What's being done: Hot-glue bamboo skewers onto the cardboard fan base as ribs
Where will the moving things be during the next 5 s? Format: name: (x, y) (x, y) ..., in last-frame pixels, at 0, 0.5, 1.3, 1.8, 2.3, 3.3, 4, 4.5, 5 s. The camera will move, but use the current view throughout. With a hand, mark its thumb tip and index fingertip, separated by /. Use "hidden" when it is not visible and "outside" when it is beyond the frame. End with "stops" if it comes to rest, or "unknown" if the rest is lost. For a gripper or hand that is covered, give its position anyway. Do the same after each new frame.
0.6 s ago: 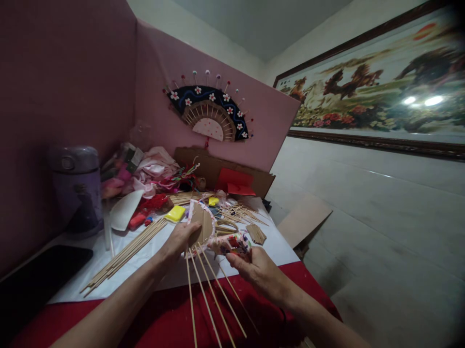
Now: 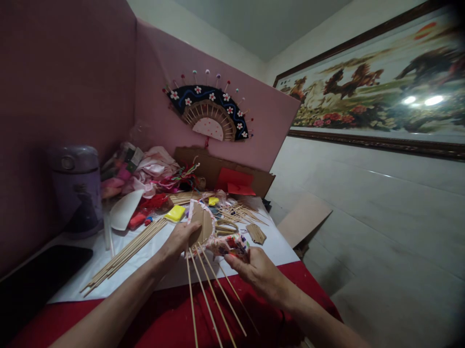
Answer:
cardboard fan base with skewer ribs: (202, 223) (202, 223) (202, 223) (202, 223) (202, 223) (200, 222) (176, 205) (144, 189) (146, 190)
floral hot glue gun: (232, 246) (232, 247) (234, 244) (234, 243) (236, 240) (262, 231) (262, 241) stops
left hand: (206, 222)/(210, 229) (205, 223)/(209, 229) (205, 223)/(209, 230) (205, 223)/(209, 229) (205, 222)/(209, 229) (201, 223)/(205, 228) (176, 206)/(178, 208) (145, 191)/(144, 193) (146, 191)/(150, 190)
right hand: (226, 253)/(237, 267) (225, 254)/(224, 264) (228, 252)/(232, 268) (228, 252)/(237, 267) (230, 249)/(243, 265) (256, 234)/(258, 241) (229, 237)/(226, 238) unknown

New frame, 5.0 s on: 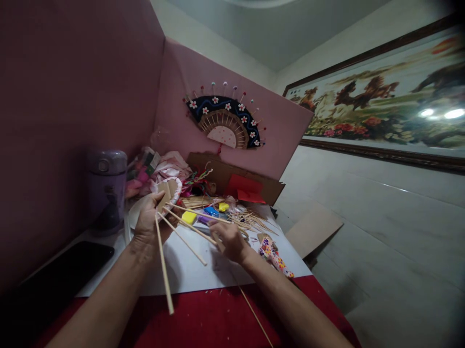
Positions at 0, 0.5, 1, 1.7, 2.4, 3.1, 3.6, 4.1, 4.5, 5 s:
cardboard fan base with skewer ribs: (169, 192) (197, 211) (205, 213) (203, 214) stops
left hand: (168, 194)/(172, 193) (201, 213)/(206, 212) (211, 218)/(212, 222) (210, 222)/(214, 223) (211, 225)/(212, 225) stops

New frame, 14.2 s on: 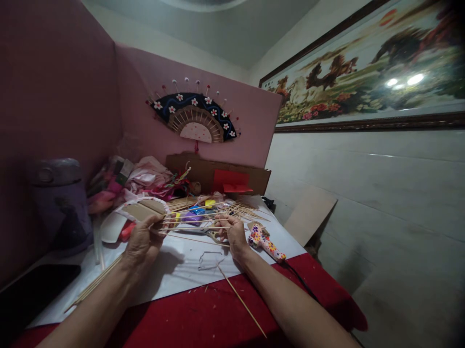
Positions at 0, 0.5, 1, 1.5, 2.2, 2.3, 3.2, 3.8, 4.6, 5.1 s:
cardboard fan base with skewer ribs: (145, 210) (151, 211) (159, 211) stops
bamboo skewer: (199, 216) (202, 213) (207, 221) (207, 224) (208, 227) (208, 227) (208, 227) (208, 227) (208, 226) (206, 221)
left hand: (163, 218)/(160, 213) (167, 220)/(165, 215) (173, 223)/(175, 218) (174, 224)/(175, 218) (175, 224)/(177, 220) (174, 224)/(176, 220) (176, 225)/(177, 221) (176, 225)/(177, 219) (176, 225)/(178, 220) (173, 225)/(173, 218)
right hand: (218, 215)/(215, 217) (233, 204)/(220, 208) (219, 224)/(214, 224) (223, 227)/(215, 226) (222, 228)/(215, 228) (222, 228)/(215, 228) (223, 228)/(216, 228) (223, 228)/(215, 228) (222, 227)/(216, 227) (232, 205)/(217, 217)

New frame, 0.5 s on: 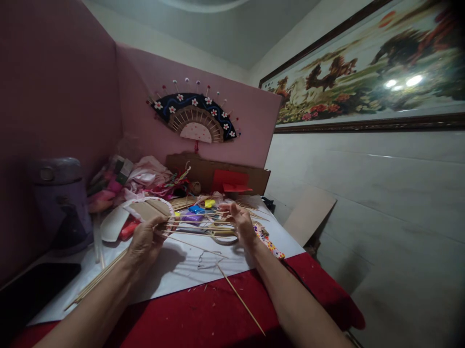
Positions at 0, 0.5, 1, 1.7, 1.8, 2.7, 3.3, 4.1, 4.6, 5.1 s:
cardboard fan base with skewer ribs: (151, 210) (159, 211) (160, 211) (162, 212) (162, 212) (162, 212) (163, 212) (162, 213) (159, 214) (158, 210)
bamboo skewer: (201, 213) (207, 220) (207, 223) (207, 226) (207, 226) (207, 226) (208, 227) (207, 225) (206, 220) (204, 215)
left hand: (167, 219)/(165, 214) (172, 222)/(175, 217) (174, 223)/(175, 217) (174, 223)/(177, 219) (174, 223)/(176, 219) (175, 224)/(177, 220) (175, 224)/(176, 218) (176, 224)/(177, 219) (173, 224)/(173, 217) (176, 221)/(180, 217)
right hand: (233, 203)/(220, 207) (219, 223)/(214, 223) (222, 226)/(214, 225) (222, 228)/(214, 227) (222, 228)/(214, 227) (222, 227)/(215, 227) (222, 227)/(215, 227) (222, 226)/(215, 226) (232, 204)/(217, 217) (239, 199)/(221, 213)

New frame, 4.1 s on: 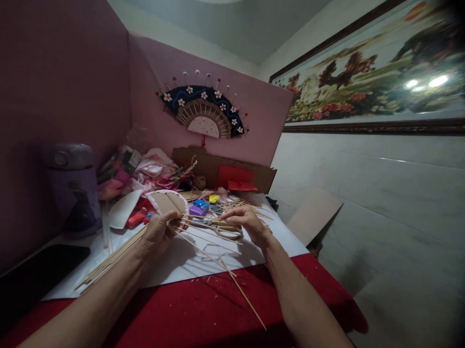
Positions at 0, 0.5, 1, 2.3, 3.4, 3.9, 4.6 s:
cardboard fan base with skewer ribs: (168, 204) (166, 204) (164, 200) (174, 203) (168, 203) (178, 206) (178, 206)
bamboo skewer: (212, 218) (211, 213) (209, 208) (216, 226) (211, 223) (215, 225) (216, 239)
left hand: (181, 216)/(183, 211) (178, 215)/(179, 209) (182, 213)/(186, 209) (174, 202)/(183, 203) (167, 202)/(178, 201) (179, 204)/(186, 208) (179, 205)/(187, 206)
right hand: (227, 220)/(220, 220) (238, 199)/(222, 211) (246, 195)/(226, 207) (255, 191)/(235, 202) (226, 208)/(220, 221) (228, 207)/(227, 215) (259, 218)/(262, 220)

